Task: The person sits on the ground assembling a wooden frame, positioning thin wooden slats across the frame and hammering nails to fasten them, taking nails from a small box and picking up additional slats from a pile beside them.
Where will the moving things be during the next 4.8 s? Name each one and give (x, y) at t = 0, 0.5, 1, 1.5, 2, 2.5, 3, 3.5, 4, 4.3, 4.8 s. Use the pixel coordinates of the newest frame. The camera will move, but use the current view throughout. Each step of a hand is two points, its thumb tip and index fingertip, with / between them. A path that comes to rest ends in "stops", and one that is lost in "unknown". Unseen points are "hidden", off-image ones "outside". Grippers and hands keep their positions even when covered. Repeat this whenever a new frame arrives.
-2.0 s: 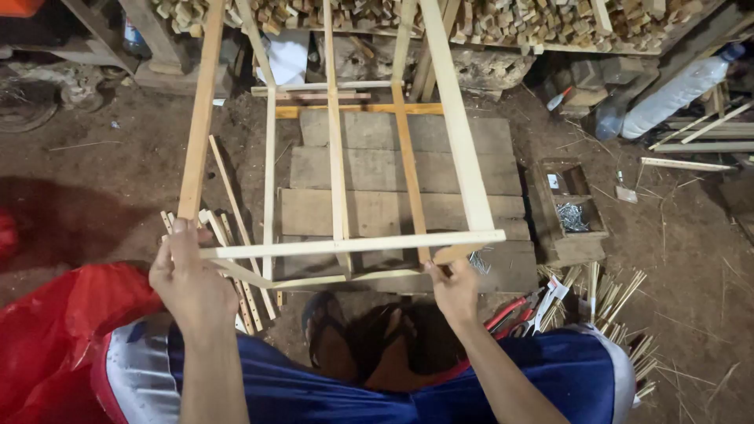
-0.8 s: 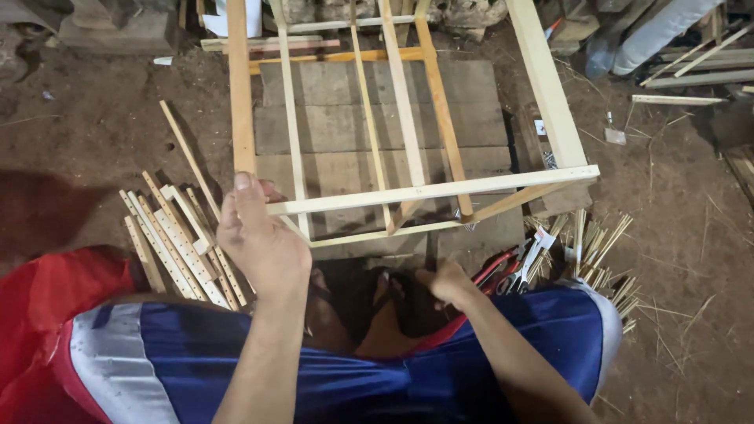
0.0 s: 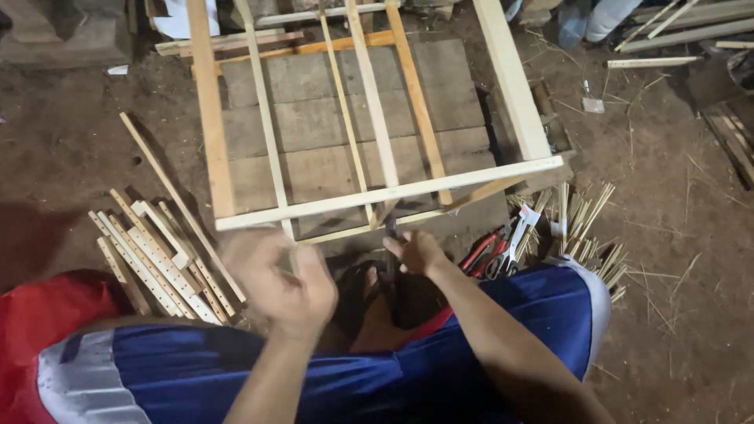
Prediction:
wooden cage frame: (359, 124) (359, 124) (359, 124) (359, 124) (324, 126) (308, 114) (301, 111) (313, 101) (317, 102) stops
hammer: (391, 239) (386, 226) (386, 226) (386, 226) (395, 225) (408, 279) (291, 216) (278, 179) (279, 186) (281, 186) (294, 186)
left hand: (299, 225)/(276, 211) (450, 237)/(443, 228) (411, 242)/(408, 236) (356, 251)/(359, 246) (183, 229)/(191, 227) (191, 226)/(203, 224) (199, 229)/(206, 232) (174, 214)/(195, 213) (187, 205)/(205, 204) (188, 205)/(206, 205) (172, 230)/(187, 230)
right hand: (402, 268)/(390, 241) (474, 202)/(478, 205) (428, 230)/(430, 227) (366, 246)/(365, 245) (385, 233)/(386, 243) (397, 289)/(397, 315) (287, 257)/(293, 256) (268, 226)/(278, 206) (274, 227)/(281, 205) (278, 234)/(286, 212) (295, 222)/(302, 204)

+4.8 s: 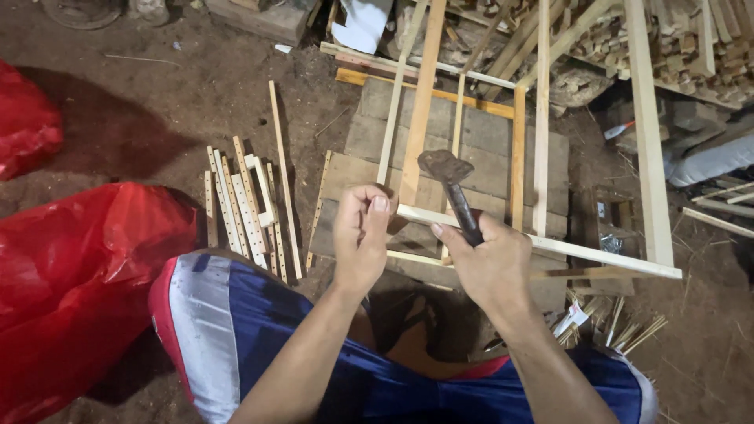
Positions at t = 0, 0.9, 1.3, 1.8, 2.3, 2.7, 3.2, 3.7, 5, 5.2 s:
hammer: (459, 203) (461, 200) (460, 223) (479, 220) (463, 198) (462, 203) (462, 205) (462, 211) (501, 235) (458, 235)
left hand: (378, 197)/(385, 203) (404, 201)/(406, 207) (397, 217)/(403, 206) (410, 210)/(411, 204) (392, 202)/(408, 200) (399, 207)/(409, 211) (413, 221)/(418, 212) (418, 175)/(421, 175) (416, 185)/(428, 178) (418, 190)/(426, 185)
right hand: (445, 231)/(454, 219) (445, 227)/(452, 210) (483, 271)/(478, 217) (487, 266)/(497, 210) (439, 231)/(453, 250) (445, 227)/(459, 249) (447, 225)/(463, 252) (444, 234)/(454, 251) (507, 273)/(518, 218) (471, 265)/(470, 222)

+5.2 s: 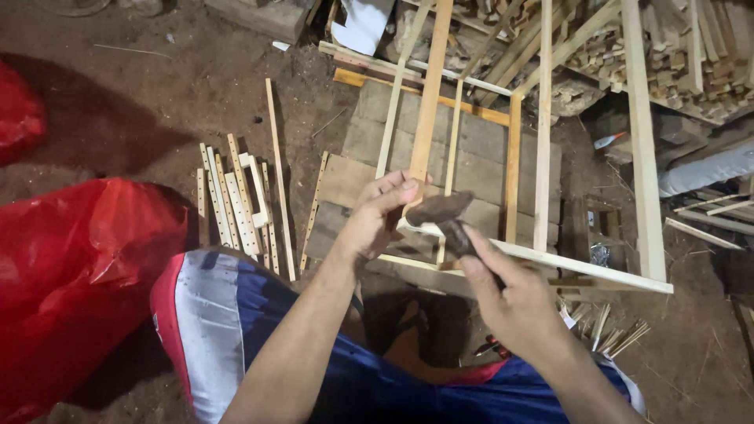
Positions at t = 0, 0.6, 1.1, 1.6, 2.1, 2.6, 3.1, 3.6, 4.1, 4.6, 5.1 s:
wooden cage frame: (507, 153) (502, 149) (492, 120) (505, 118) (539, 142) (543, 153) (533, 165) (523, 181) (529, 178) (518, 169) (505, 180)
hammer: (457, 236) (446, 238) (445, 245) (448, 287) (430, 274) (434, 284) (460, 309) (485, 282) (461, 272) stops
left hand: (420, 190)/(428, 185) (414, 184)/(425, 187) (404, 177)/(422, 184) (409, 176)/(426, 175) (433, 186)/(432, 184) (432, 200)/(434, 189) (441, 175)/(436, 180) (416, 214)/(411, 219) (418, 185)/(424, 194) (407, 168)/(403, 198) (374, 197)/(376, 215)
right hand: (471, 266)/(469, 223) (466, 266)/(465, 228) (468, 276)/(477, 237) (460, 317)/(460, 292) (427, 299)/(421, 278) (430, 302)/(424, 285) (453, 321)/(437, 309) (484, 266)/(469, 269) (504, 283)/(524, 284) (502, 279)/(516, 255) (536, 288)/(536, 291)

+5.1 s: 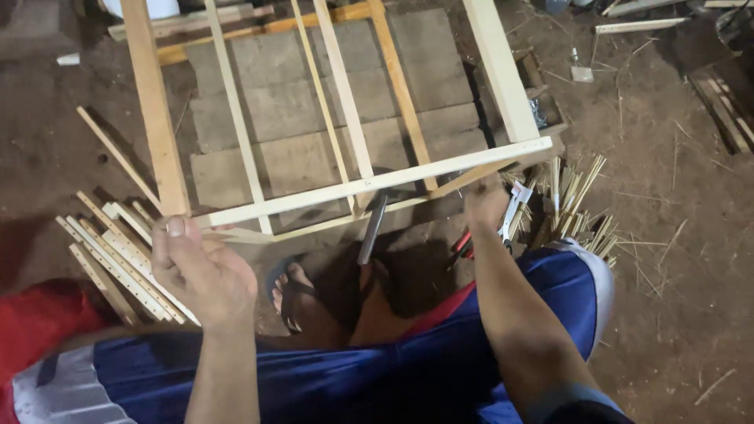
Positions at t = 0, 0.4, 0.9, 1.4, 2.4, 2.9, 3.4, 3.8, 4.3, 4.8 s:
wooden cage frame: (336, 112) (334, 120) (327, 113) (327, 113) (261, 119) (252, 115) (257, 99) (249, 112) (269, 104) (279, 96)
hammer: (375, 221) (375, 221) (375, 221) (375, 221) (378, 267) (223, 292) outside outside (74, 313) outside
left hand: (172, 225)/(188, 242) (191, 245)/(201, 233) (359, 250)/(360, 240) (346, 262)/(349, 256) (145, 246)/(166, 242) (147, 242)/(154, 242) (174, 250)/(180, 235) (178, 252)/(142, 217) (194, 247)/(167, 208) (204, 243)/(175, 208)
right hand: (473, 185)/(476, 187) (453, 193)/(457, 195) (454, 213)/(453, 221) (352, 265)/(355, 275) (380, 268)/(392, 290) (317, 300)/(315, 228) (227, 320)/(192, 242) (249, 321)/(219, 239) (262, 270)/(238, 212) (259, 294)/(221, 244)

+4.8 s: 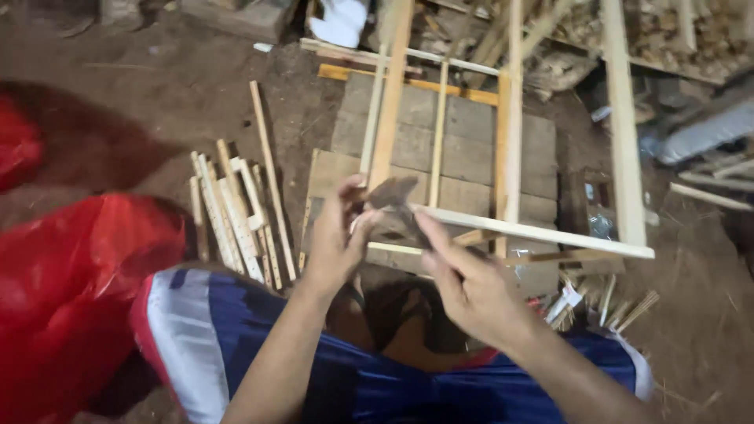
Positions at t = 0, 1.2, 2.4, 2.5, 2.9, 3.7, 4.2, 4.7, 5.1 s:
wooden cage frame: (477, 135) (473, 162) (425, 140) (424, 140) (419, 141) (450, 142) (451, 137) (462, 141) (461, 147)
hammer: (409, 218) (487, 295) (490, 282) stops
left hand: (376, 213)/(362, 180) (493, 240)/(493, 231) (415, 199)/(422, 228) (412, 191)/(421, 221) (377, 190)/(394, 209) (348, 141)/(366, 153) (364, 183)/(327, 126) (374, 123)/(353, 91) (456, 177)/(442, 162)
right hand: (427, 263)/(419, 216) (494, 293)/(489, 290) (517, 249)/(504, 239) (505, 254)/(502, 248) (544, 257)/(484, 242) (483, 250)/(478, 221) (448, 207)/(445, 193) (532, 181)/(537, 170) (519, 187)/(523, 178)

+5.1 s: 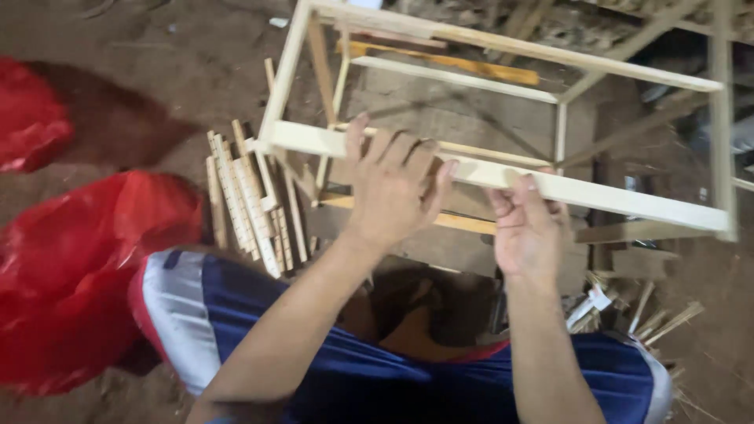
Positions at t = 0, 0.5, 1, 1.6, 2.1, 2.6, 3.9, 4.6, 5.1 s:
wooden cage frame: (477, 130) (476, 136) (476, 136) (476, 136) (476, 136) (504, 97) (468, 123) (419, 113) (419, 113)
pale drilled wooden slat: (257, 221) (257, 221) (251, 210) (326, 233) (404, 250) (430, 236) (407, 289) (274, 215) (269, 202)
tan drilled wooden slat: (217, 203) (217, 203) (217, 203) (217, 203) (217, 203) (217, 203) (217, 203) (203, 206) (234, 184)
left hand: (449, 166)/(435, 149) (365, 211)/(396, 216) (280, 256)/(264, 261) (361, 282)/(363, 266) (328, 145)/(285, 79) (346, 91)/(351, 97) (403, 152)/(365, 119) (228, 242)/(213, 241) (271, 222)/(272, 215)
right hand: (530, 177)/(536, 168) (386, 246)/(395, 219) (360, 260)/(364, 252) (363, 244)/(363, 243) (408, 245)/(402, 259) (428, 243)/(428, 232) (380, 272)/(389, 268) (273, 231)/(285, 205) (281, 211)/(284, 203)

